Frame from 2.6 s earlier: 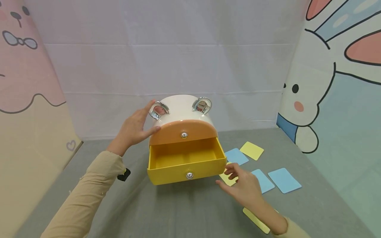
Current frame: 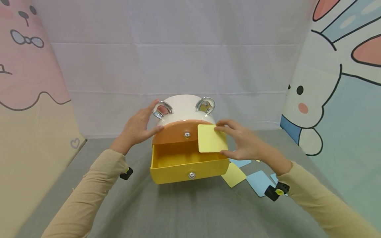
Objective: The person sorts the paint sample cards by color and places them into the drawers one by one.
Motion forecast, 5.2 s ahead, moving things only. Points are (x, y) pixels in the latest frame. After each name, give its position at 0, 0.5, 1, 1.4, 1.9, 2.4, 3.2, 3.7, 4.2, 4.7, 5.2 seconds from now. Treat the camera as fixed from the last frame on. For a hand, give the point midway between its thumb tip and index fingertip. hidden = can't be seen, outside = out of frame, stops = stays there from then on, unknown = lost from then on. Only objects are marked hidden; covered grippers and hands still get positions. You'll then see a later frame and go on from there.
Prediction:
yellow paint sample card: (213, 138) (205, 147) (204, 155) stops
yellow paint sample card: (234, 175) (234, 175) (234, 175) (234, 175) (234, 175) (234, 175) (233, 176) (235, 177) (238, 174) (248, 151) (245, 131)
right hand: (217, 141) (209, 148) (208, 148) (211, 147) (229, 144) (237, 159) (230, 169) (231, 170) (239, 162) (253, 141) (251, 121)

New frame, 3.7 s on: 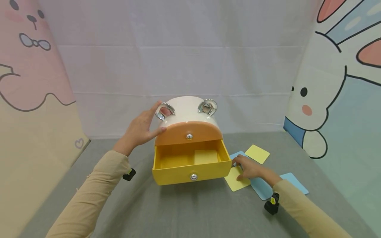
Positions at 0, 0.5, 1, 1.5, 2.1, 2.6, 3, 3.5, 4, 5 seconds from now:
yellow paint sample card: (237, 178) (240, 176) (250, 153) (247, 133) (209, 137) (182, 153) (176, 159) (174, 161) stops
right hand: (233, 172) (241, 164) (255, 143) (254, 122) (215, 127) (188, 143) (180, 153) (179, 155) (192, 147) (259, 150)

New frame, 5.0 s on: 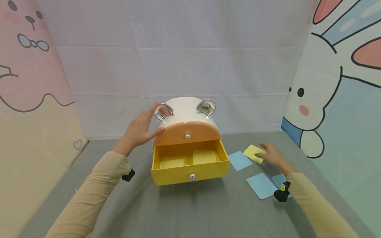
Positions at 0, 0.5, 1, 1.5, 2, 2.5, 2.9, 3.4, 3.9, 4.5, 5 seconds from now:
yellow paint sample card: (255, 154) (256, 154) (256, 154) (257, 152) (257, 141) (245, 127) (223, 133) (199, 151) (194, 157) (195, 158) (193, 162)
right hand: (257, 150) (260, 156) (263, 154) (267, 148) (267, 136) (256, 122) (233, 127) (207, 143) (201, 152) (199, 150) (207, 145)

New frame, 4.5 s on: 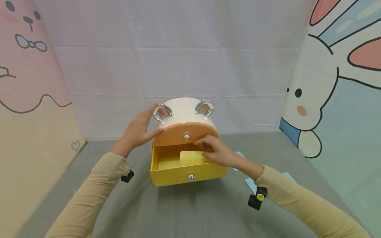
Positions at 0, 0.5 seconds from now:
right hand: (198, 150) (205, 145)

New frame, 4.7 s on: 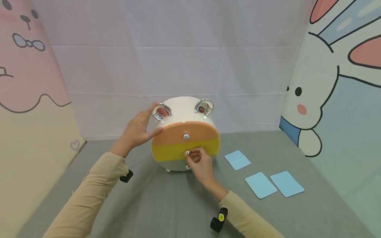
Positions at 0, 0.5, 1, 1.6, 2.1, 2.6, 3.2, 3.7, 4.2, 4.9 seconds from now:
gray-green drawer: (185, 166) (185, 166) (186, 165) (186, 167) (188, 172) (189, 177) stops
right hand: (187, 154) (189, 165) (187, 167) (187, 172) (188, 182) (190, 190) (190, 193) (192, 194) (211, 188) (253, 177)

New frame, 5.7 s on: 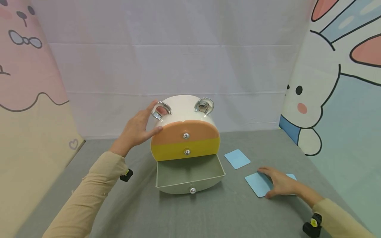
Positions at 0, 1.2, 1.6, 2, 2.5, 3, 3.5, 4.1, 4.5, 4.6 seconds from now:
blue paint sample card: (260, 184) (258, 184) (255, 170) (239, 158) (214, 160) (203, 169) (197, 172) (194, 175) stops
right hand: (260, 183) (259, 175) (255, 161) (241, 147) (215, 150) (205, 160) (200, 165) (200, 166) (209, 161) (215, 160)

